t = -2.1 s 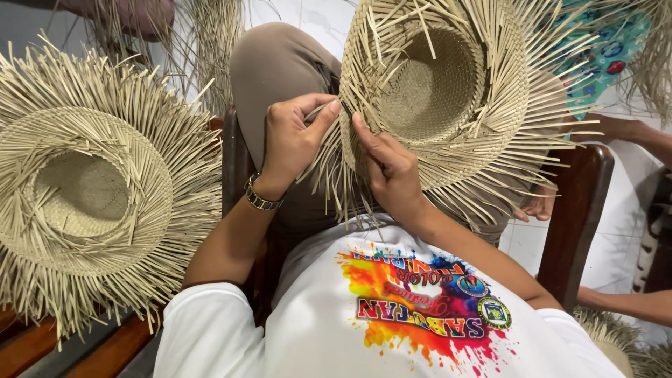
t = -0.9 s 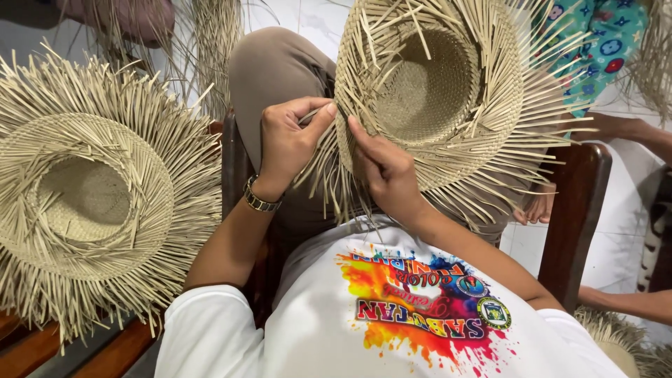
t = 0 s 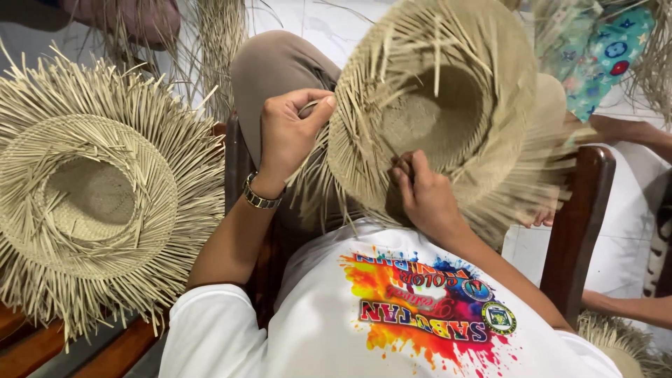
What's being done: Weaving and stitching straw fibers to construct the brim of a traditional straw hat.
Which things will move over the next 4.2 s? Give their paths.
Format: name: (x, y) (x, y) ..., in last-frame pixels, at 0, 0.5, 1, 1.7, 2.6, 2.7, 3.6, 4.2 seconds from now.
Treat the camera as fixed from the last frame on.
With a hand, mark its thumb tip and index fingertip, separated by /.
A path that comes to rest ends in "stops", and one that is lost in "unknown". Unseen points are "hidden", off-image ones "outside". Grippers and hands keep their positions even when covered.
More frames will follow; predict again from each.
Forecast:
woven straw hat with fringed brim: (433, 110) (431, 112) (431, 103) (432, 102) stops
thin metal weaving needle: (395, 153) (406, 137) (379, 110) (344, 127) (341, 128) (339, 129) (338, 121) (342, 123)
left hand: (330, 102)/(337, 98) (328, 123)/(336, 115) (326, 117)/(334, 105) (327, 123)/(331, 118) (324, 121)/(330, 123) (324, 121)/(331, 123) (328, 111)/(335, 108) (326, 113)/(335, 113)
right hand: (397, 174)/(405, 168) (389, 150)/(391, 148) (361, 136)/(370, 126) (364, 163)/(345, 130) (352, 159)/(342, 135) (350, 159)/(342, 137) (346, 149)/(340, 125) (352, 152)/(346, 129)

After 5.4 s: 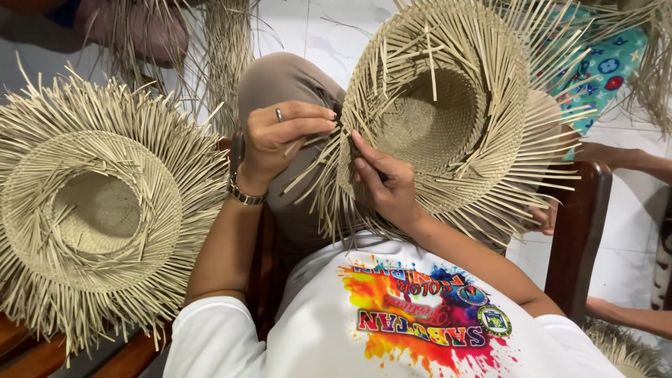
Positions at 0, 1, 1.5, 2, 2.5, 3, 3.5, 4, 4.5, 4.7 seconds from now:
thin metal weaving needle: (349, 130) (347, 133) (348, 133) (350, 132) (352, 134) (360, 153) (364, 156) (373, 161) stops
left hand: (329, 123)/(334, 128) (335, 119)/(331, 122) (333, 117)/(331, 121) (338, 112)/(334, 109) (346, 132)/(346, 131) (338, 124)/(344, 124) (330, 120)/(331, 104) (330, 121)/(338, 118) (321, 116)/(314, 128) (316, 117)/(310, 127)
right hand: (356, 160)/(352, 134) (356, 162)/(351, 138) (357, 162)/(352, 138) (358, 161)/(353, 138) (359, 158)/(354, 136) (373, 180)/(362, 160) (375, 182)/(367, 163) (380, 176)/(374, 160) stops

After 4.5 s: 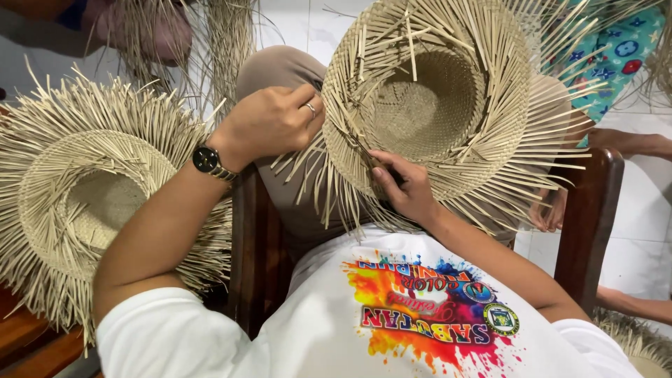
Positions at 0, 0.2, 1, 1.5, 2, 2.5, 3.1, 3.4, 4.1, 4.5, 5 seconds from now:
woven straw hat with fringed brim: (425, 99) (425, 100) (423, 97) (422, 95) (422, 94) (423, 92) (416, 93) (417, 94) (420, 103) (424, 117) (425, 120)
thin metal weaving needle: (366, 152) (366, 153) (366, 155) (360, 153) (355, 148) (362, 151) (340, 125) (336, 116) (398, 152) stops
left hand: (313, 109)/(307, 121) (308, 111)/(303, 121) (316, 123)/(306, 124) (311, 127)/(304, 119) (315, 130)/(313, 123) (325, 127)/(330, 120) (326, 133)/(326, 125) (326, 135)/(332, 122) (305, 126)/(308, 102) (314, 113)/(315, 117) (313, 108)/(315, 118)
right hand: (375, 169)/(367, 154) (374, 170)/(366, 155) (367, 175)/(364, 171) (363, 177)/(359, 166) (359, 161)/(350, 154) (368, 170)/(364, 161) (368, 139)/(352, 123) (348, 121)/(332, 125) (404, 175)/(416, 177) stops

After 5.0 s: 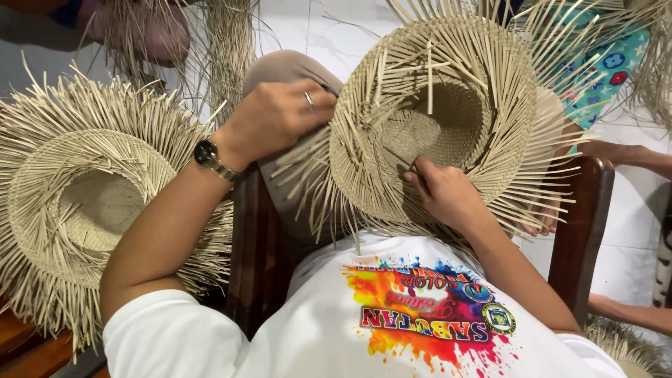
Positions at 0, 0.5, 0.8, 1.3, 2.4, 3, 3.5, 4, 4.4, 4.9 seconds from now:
woven straw hat with fringed brim: (433, 124) (431, 126) (431, 124) (438, 122) (431, 109) stops
thin metal weaving needle: (400, 159) (401, 157) (401, 156) (403, 155) (354, 133) (343, 133) (346, 138) (350, 145) stops
left hand: (325, 109)/(326, 119) (298, 94)/(328, 114) (321, 103)/(331, 121) (334, 140)/(334, 145) (297, 105)/(308, 112) (324, 120)/(296, 124) (320, 130)/(298, 121) (322, 130)/(295, 123) (334, 131)/(305, 123) (334, 133)/(306, 123)
right hand: (407, 179)/(421, 180) (408, 172)/(419, 179) (409, 173)/(422, 178) (410, 174)/(421, 176) (367, 164)/(360, 138) (361, 162)/(350, 139) (367, 167)/(354, 146) (368, 173)/(355, 152) (373, 173)/(362, 152) (369, 167)/(358, 148)

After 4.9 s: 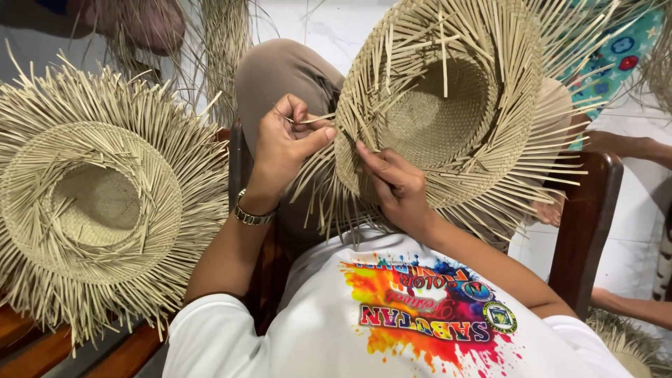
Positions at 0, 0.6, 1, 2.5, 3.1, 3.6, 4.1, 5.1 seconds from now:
thin metal weaving needle: (352, 139) (351, 134) (352, 136) (346, 137) (345, 136) (344, 137) (346, 139) (364, 155)
left hand: (332, 131)/(302, 120) (334, 130)/(301, 123) (335, 124)/(301, 121) (336, 123)/(331, 119) (332, 126)/(323, 111) (333, 123)/(323, 108) (333, 117)/(313, 102) (337, 129)/(344, 129)
right hand: (369, 167)/(357, 147) (370, 162)/(358, 143) (366, 165)/(356, 143) (363, 164)/(352, 145) (363, 164)/(352, 144) (363, 163)/(352, 146) (359, 168)/(350, 147) (379, 167)/(367, 157)

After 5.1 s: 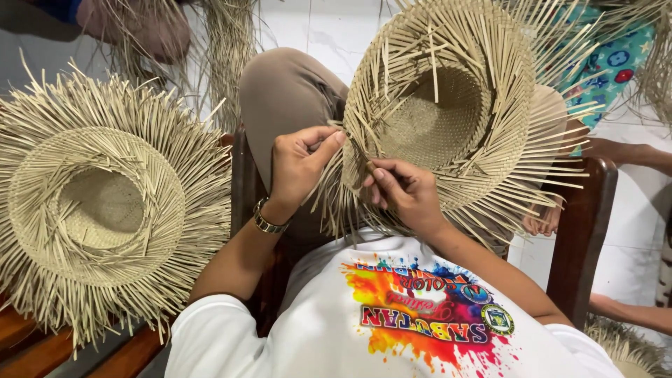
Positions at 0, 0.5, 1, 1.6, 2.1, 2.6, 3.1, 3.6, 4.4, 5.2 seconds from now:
woven straw hat with fringed brim: (438, 109) (435, 108) (435, 108) (435, 110) (435, 109) (434, 110) (433, 107) (424, 113) stops
thin metal weaving needle: (364, 159) (368, 159) (370, 164) (413, 142) (362, 152) (361, 153) (353, 146) (345, 146) (344, 141) (340, 140)
left hand: (338, 133)/(345, 133) (335, 125)/(342, 121) (335, 128)/(339, 124) (337, 137)/(339, 130) (334, 142)/(338, 127) (332, 142)/(338, 128) (331, 136)/(335, 122) (326, 139)/(332, 125) (327, 139)/(335, 133) (319, 119)/(318, 120)
right hand: (379, 171)/(367, 161) (386, 186)/(372, 168) (382, 191)/(374, 171) (391, 166)/(422, 117) (379, 181)/(364, 161) (383, 180)/(364, 157) (375, 175)/(361, 155) (360, 176)/(351, 153) (367, 168)/(350, 147) (365, 165)/(346, 146)

